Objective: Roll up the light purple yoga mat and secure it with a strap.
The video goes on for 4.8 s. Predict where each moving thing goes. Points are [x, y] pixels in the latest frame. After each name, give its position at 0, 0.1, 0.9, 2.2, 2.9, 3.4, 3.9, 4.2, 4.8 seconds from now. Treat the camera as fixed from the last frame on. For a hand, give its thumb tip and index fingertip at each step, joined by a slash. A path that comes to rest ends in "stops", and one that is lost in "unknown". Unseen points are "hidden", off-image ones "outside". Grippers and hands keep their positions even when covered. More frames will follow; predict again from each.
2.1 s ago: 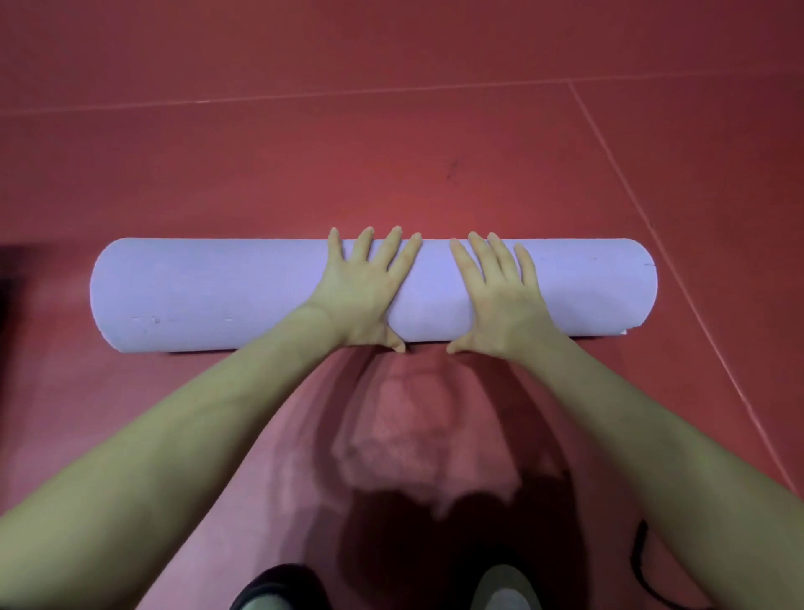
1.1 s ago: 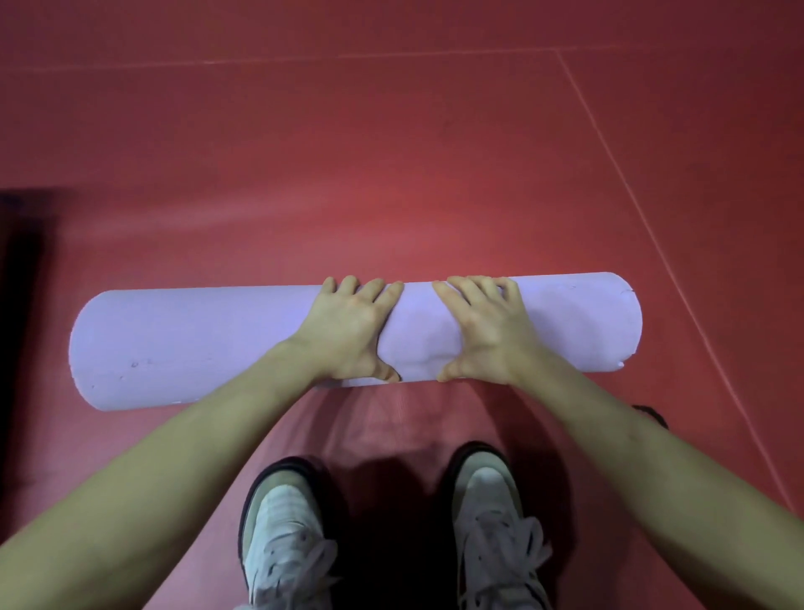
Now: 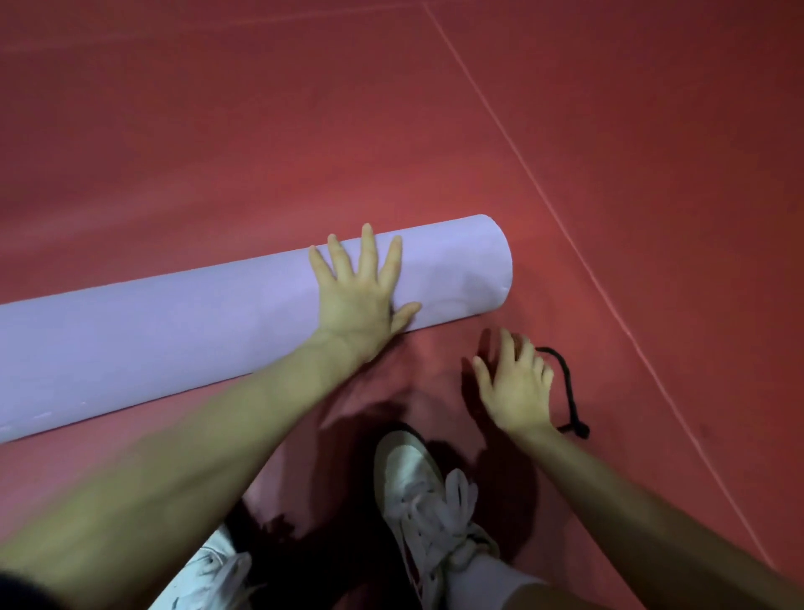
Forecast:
black elastic loop strap: [565, 390] [565, 390] [527, 333] hidden hidden hidden hidden hidden hidden
left hand: [414, 298]/[392, 230] [416, 300]/[394, 231] [399, 332]/[418, 241] unknown
right hand: [476, 358]/[502, 335] [477, 358]/[505, 335] [487, 336]/[488, 331] unknown

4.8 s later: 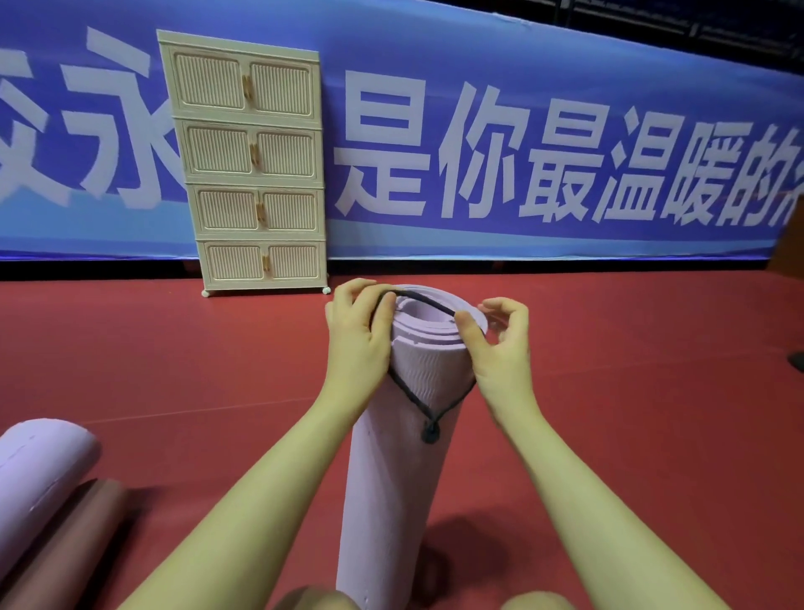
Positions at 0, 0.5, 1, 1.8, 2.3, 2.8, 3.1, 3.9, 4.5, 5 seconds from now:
light purple rolled yoga mat: [397, 453] [383, 448] [401, 452] [410, 456] [385, 437] [385, 437] [385, 437] [385, 437] [363, 429] [297, 389]
black elastic loop strap: [430, 358] [406, 346] [424, 362] [423, 361] [404, 366] [396, 416] [392, 450] [392, 492] [387, 458] [335, 404]
left hand: [388, 296]/[399, 293] [351, 291]/[363, 300] [372, 293]/[379, 308] [359, 285]/[363, 293] [321, 326]/[327, 322] [321, 355]/[322, 358] [325, 395]/[326, 400] [338, 441]/[341, 441] [379, 442]/[330, 387] [330, 399]/[281, 356]
right hand: [449, 311]/[484, 301] [456, 333]/[457, 331] [488, 325]/[490, 329] [492, 314]/[493, 316] [481, 342]/[482, 341] [476, 370]/[480, 371] [463, 418]/[462, 417] [441, 461]/[443, 453] [423, 439]/[416, 420] [319, 481]/[368, 407]

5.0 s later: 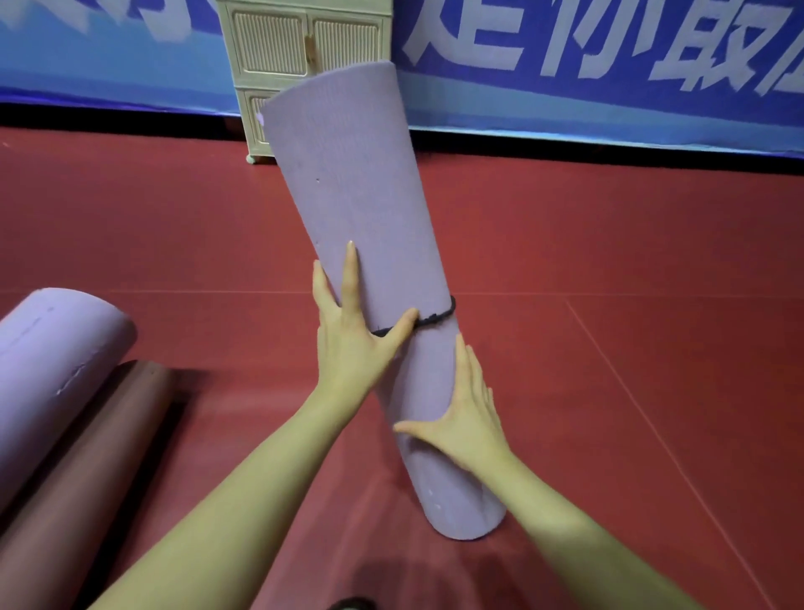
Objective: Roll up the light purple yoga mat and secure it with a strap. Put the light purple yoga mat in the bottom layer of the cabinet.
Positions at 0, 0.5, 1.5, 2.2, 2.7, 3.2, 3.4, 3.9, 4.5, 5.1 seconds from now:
light purple rolled yoga mat: [396, 314] [370, 330] [439, 465] [442, 465] [451, 345] outside outside outside outside [292, 14]
black elastic loop strap: [421, 321] [381, 317] [411, 420] [395, 453] [405, 301] outside outside outside outside outside
left hand: [422, 317]/[349, 240] [369, 311]/[321, 266] [446, 500]/[448, 416] [441, 501]/[445, 428] [470, 357]/[461, 289] outside outside outside outside outside
right hand: [395, 423]/[468, 330] [387, 397]/[424, 315] [485, 545]/[500, 450] [485, 519]/[489, 438] [523, 387]/[515, 295] outside outside outside outside outside

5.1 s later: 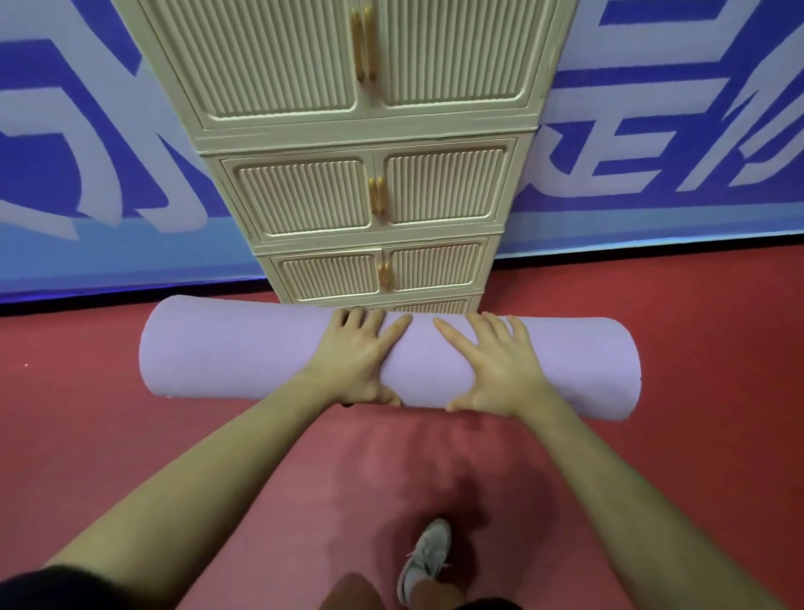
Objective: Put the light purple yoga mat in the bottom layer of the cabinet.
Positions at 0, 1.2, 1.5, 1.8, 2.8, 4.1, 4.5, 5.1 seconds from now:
light purple rolled yoga mat: [394, 360] [393, 408] [387, 431] [382, 424] [382, 424] [382, 424] [382, 424] [392, 423]
black elastic loop strap: [345, 402] [362, 428] [356, 450] [361, 433] [361, 433] [361, 433] [361, 433] [369, 419]
cream ribbed cabinet door: [392, 308] [392, 308] [392, 308] [392, 308] [392, 308] [347, 352] [340, 356] [334, 343]
cream ribbed cabinet door: [437, 307] [437, 307] [437, 307] [437, 307] [437, 307] [433, 339] [445, 349] [453, 368]
left hand: [397, 416]/[389, 329] [387, 422]/[389, 392] [384, 441]/[388, 409] [385, 414]/[386, 394] [378, 341]/[376, 321] [387, 344]/[387, 330] [385, 358]/[377, 348] [370, 377]/[371, 359]
right hand: [450, 424]/[444, 325] [405, 424]/[402, 387] [402, 444]/[400, 406] [393, 414]/[400, 398] [379, 337]/[392, 320] [411, 347]/[412, 337] [419, 361]/[426, 350] [376, 437]/[376, 399]

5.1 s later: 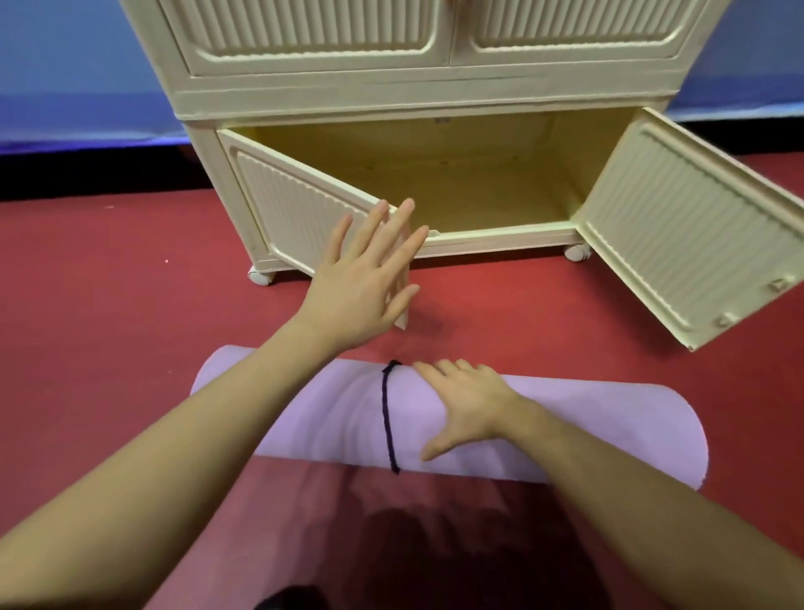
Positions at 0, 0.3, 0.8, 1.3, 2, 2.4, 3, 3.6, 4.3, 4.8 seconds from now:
light purple rolled yoga mat: [446, 421] [565, 443] [589, 460] [644, 457] [621, 438] [618, 421] [582, 389] [541, 360] [464, 306] [457, 302]
black elastic loop strap: [387, 416] [500, 431] [529, 458] [577, 435] [555, 405] [547, 368] [527, 351] [486, 320] [408, 300] [422, 255]
cream ribbed cabinet door: [312, 220] [298, 222] [314, 217] [314, 217] [314, 217] [314, 217] [300, 218] [239, 238] stops
left hand: [413, 279]/[418, 224] [434, 259]/[424, 213] [453, 322]/[432, 288] [538, 422]/[553, 336] [549, 420]/[598, 341] [535, 383]/[594, 319] [517, 375]/[575, 303] [477, 337]/[546, 273] [422, 312]/[457, 228] [453, 349]/[513, 280]
right hand: [423, 456]/[416, 360] [535, 477]/[513, 370] [514, 474]/[505, 378] [568, 435]/[597, 357] [591, 473]/[640, 405] [572, 432]/[637, 371] [544, 419]/[612, 354] [502, 382]/[566, 315] [448, 304]/[484, 262] [489, 368]/[537, 300]

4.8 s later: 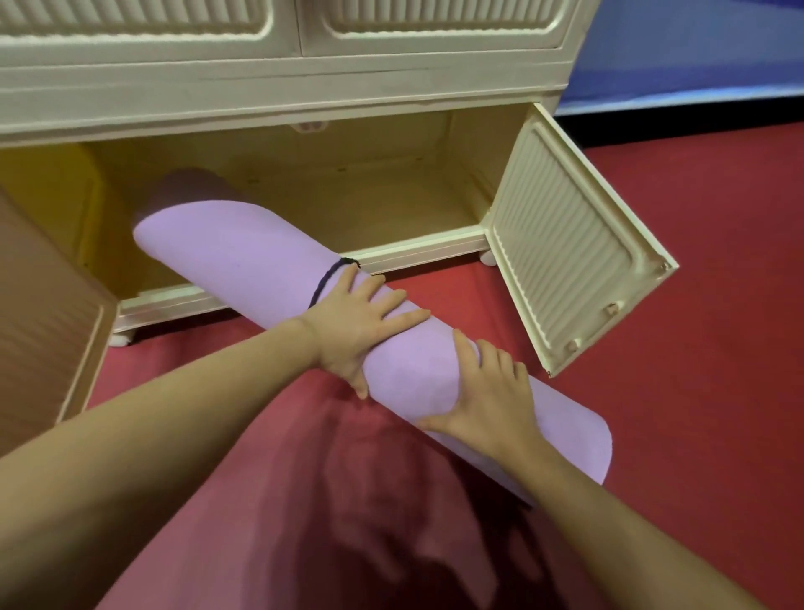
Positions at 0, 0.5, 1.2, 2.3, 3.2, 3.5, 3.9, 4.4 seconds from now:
light purple rolled yoga mat: [371, 333] [329, 305] [356, 276] [320, 205] [298, 217] [299, 223] [293, 230] [299, 210]
black elastic loop strap: [327, 279] [245, 230] [284, 208] [240, 195] [259, 216] [263, 220] [266, 227] [260, 187]
left hand: [366, 403]/[424, 308] [319, 353]/[358, 258] [355, 340]/[402, 247] [353, 235]/[336, 172] [347, 261]/[334, 210] [350, 267]/[333, 232] [348, 269]/[332, 237] [314, 249]/[299, 211]
right hand: [409, 421]/[455, 328] [360, 370]/[399, 276] [403, 358]/[442, 260] [397, 248]/[385, 165] [390, 239]/[390, 188] [390, 229]/[394, 195] [392, 231]/[395, 207] [379, 235]/[382, 205]

